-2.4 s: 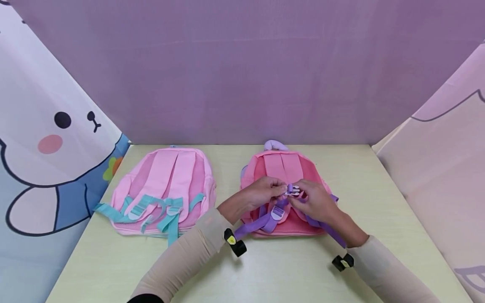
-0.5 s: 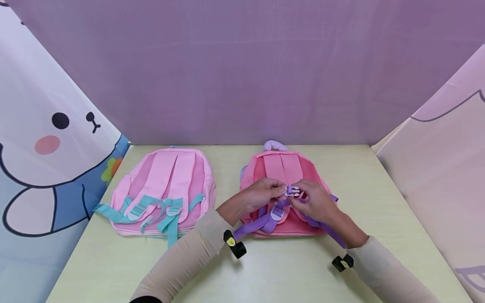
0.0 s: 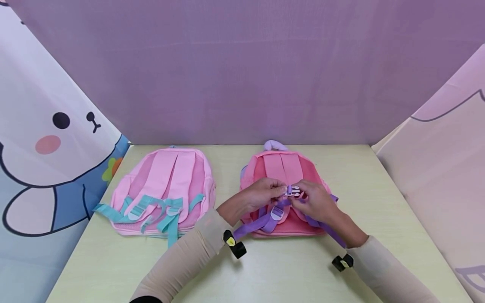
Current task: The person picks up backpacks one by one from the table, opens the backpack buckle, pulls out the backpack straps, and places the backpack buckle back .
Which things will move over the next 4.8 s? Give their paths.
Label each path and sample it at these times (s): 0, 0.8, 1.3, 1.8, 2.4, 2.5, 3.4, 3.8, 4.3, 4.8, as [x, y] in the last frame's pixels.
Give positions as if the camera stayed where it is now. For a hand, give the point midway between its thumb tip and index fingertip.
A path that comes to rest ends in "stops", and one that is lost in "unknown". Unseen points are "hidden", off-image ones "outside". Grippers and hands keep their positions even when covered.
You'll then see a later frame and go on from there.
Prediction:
purple chest strap with lilac buckle: [293, 191] [292, 191] [294, 192] [294, 192] [291, 189] [292, 190] [293, 220] stops
left hand: [287, 191] [286, 191] [287, 192] [287, 192] [286, 188] [286, 189] [289, 216] [289, 219] [293, 215] [296, 215]
right hand: [289, 196] [289, 198] [293, 194] [293, 195] [296, 185] [296, 183] [296, 207] [297, 214] [300, 217] [301, 218]

